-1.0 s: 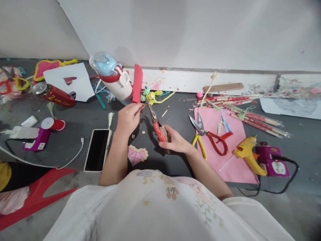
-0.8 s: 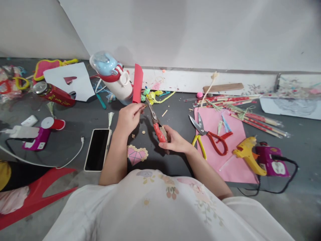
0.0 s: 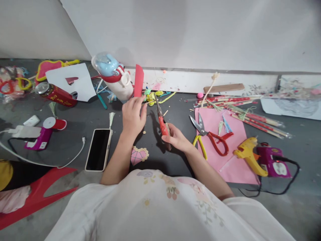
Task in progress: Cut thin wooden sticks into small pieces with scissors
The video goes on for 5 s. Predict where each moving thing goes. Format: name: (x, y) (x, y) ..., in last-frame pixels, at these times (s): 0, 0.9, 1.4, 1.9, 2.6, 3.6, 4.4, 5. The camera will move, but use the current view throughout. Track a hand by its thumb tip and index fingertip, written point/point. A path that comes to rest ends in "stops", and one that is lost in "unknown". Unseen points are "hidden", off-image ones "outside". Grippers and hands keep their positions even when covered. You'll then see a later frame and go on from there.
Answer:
red-handled metal snips: (161, 120) (167, 116) (167, 116) (158, 122) (157, 125) (158, 122) (165, 116) (164, 118)
thin wooden stick: (148, 102) (152, 97) (153, 97) (147, 104) (145, 106) (146, 103) (150, 98) (148, 101)
left hand: (146, 106)/(147, 100) (175, 127)/(173, 118) (175, 127)/(172, 117) (147, 107)/(147, 104) (142, 107)/(145, 106) (145, 107)/(146, 104) (174, 129)/(171, 117) (163, 117)/(158, 109)
right hand: (160, 136)/(163, 131) (165, 132)/(164, 126) (164, 131)/(164, 126) (159, 140)/(162, 133) (158, 145)/(162, 134) (160, 141)/(163, 132) (163, 135)/(162, 124) (161, 135)/(162, 127)

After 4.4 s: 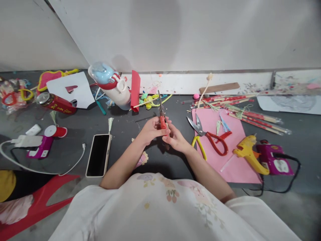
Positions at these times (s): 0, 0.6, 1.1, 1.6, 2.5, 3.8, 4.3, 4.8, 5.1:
red-handled metal snips: (162, 119) (161, 121) (154, 127) (154, 129) hidden (163, 119) (158, 124) (154, 128) (154, 129)
thin wooden stick: (146, 102) (145, 105) (143, 109) (142, 111) hidden (146, 101) (145, 105) (142, 110) (141, 111)
left hand: (171, 132)/(169, 120) (159, 120)/(155, 112) (142, 112)/(145, 109) (141, 112)/(144, 111) (151, 114)/(150, 115) (173, 131)/(170, 123) (146, 112)/(146, 108) (142, 112)/(144, 111) (141, 112)/(144, 111)
right hand: (161, 137)/(160, 127) (159, 138)/(160, 130) (157, 146)/(158, 136) (157, 149)/(159, 139) unknown

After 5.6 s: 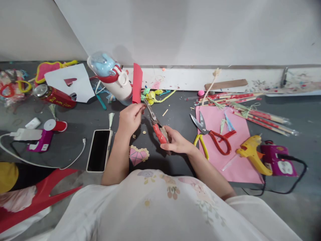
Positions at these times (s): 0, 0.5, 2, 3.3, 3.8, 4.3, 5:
red-handled metal snips: (155, 126) (165, 116) (159, 120) (156, 125) (156, 124) (166, 115) (167, 115)
thin wooden stick: (143, 106) (149, 99) (148, 100) (143, 106) (144, 105) (150, 97) (151, 96)
left hand: (143, 108)/(146, 108) (159, 113)/(159, 110) (148, 107)/(148, 101) (142, 108)/(146, 106) (140, 109)/(146, 105) (166, 119)/(163, 119) (175, 127)/(174, 119)
right hand: (159, 146)/(163, 137) (163, 132)/(164, 126) (159, 139)/(163, 131) (158, 146)/(162, 134) (159, 144)/(161, 134) (165, 131)/(165, 126) (165, 131)/(164, 126)

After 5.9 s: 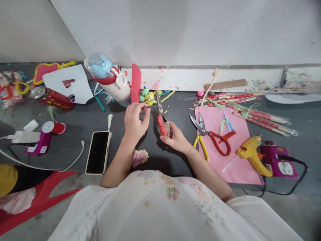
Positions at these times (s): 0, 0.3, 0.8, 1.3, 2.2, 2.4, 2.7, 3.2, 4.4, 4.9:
red-handled metal snips: (160, 118) (155, 123) (154, 127) (154, 127) (157, 125) (158, 124) (158, 123) (158, 122) (153, 128) (153, 128)
thin wooden stick: (148, 104) (145, 104) (141, 107) (141, 108) (145, 107) (145, 107) (146, 108) (146, 108) (138, 109) (138, 109)
left hand: (151, 111)/(150, 107) (145, 109)/(147, 104) (137, 112)/(143, 108) (137, 111)/(143, 109) (145, 109)/(146, 110) (145, 109)/(146, 111) (146, 109)/(146, 112) (146, 109)/(145, 114) (140, 111)/(137, 121) (140, 111)/(136, 122)
right hand: (159, 138)/(164, 129) (158, 145)/(161, 131) (156, 149)/(160, 134) (156, 149)/(159, 132) (162, 144)/(159, 138) unknown

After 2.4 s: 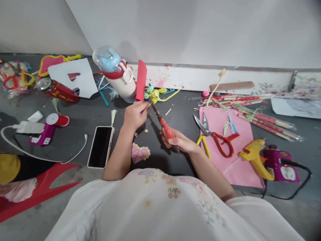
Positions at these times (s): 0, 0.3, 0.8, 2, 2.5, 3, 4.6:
red-handled metal snips: (162, 122) (162, 120) (163, 119) (157, 125) (157, 125) (165, 116) hidden
thin wooden stick: (150, 104) (150, 104) (150, 104) (143, 105) (143, 106) (150, 100) (154, 98)
left hand: (150, 106)/(150, 108) (150, 106)/(150, 109) (151, 105)/(149, 111) (145, 108)/(141, 117) (144, 108)/(140, 119) (155, 108)/(154, 112) (157, 108)/(154, 105)

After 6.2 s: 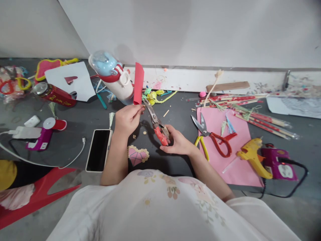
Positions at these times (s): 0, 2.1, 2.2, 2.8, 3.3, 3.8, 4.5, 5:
red-handled metal snips: (156, 126) (159, 121) (159, 121) (166, 117) (165, 116) (180, 110) (191, 108) (191, 107)
thin wooden stick: (143, 106) (148, 102) (148, 102) (149, 105) (150, 106) (157, 117) stops
left hand: (142, 109)/(144, 108) (148, 107)/(149, 103) (148, 106)/(148, 105) (147, 107)/(149, 108) (148, 108)/(148, 111) (155, 116)/(155, 114) (169, 96)/(168, 98) (171, 93)/(170, 93)
right hand: (160, 148)/(162, 134) (160, 141)/(163, 134) (160, 141)/(163, 135) (166, 132)/(164, 130) (165, 132)/(164, 129) (174, 125)/(174, 121) (182, 119)/(184, 116) (182, 120)/(183, 118)

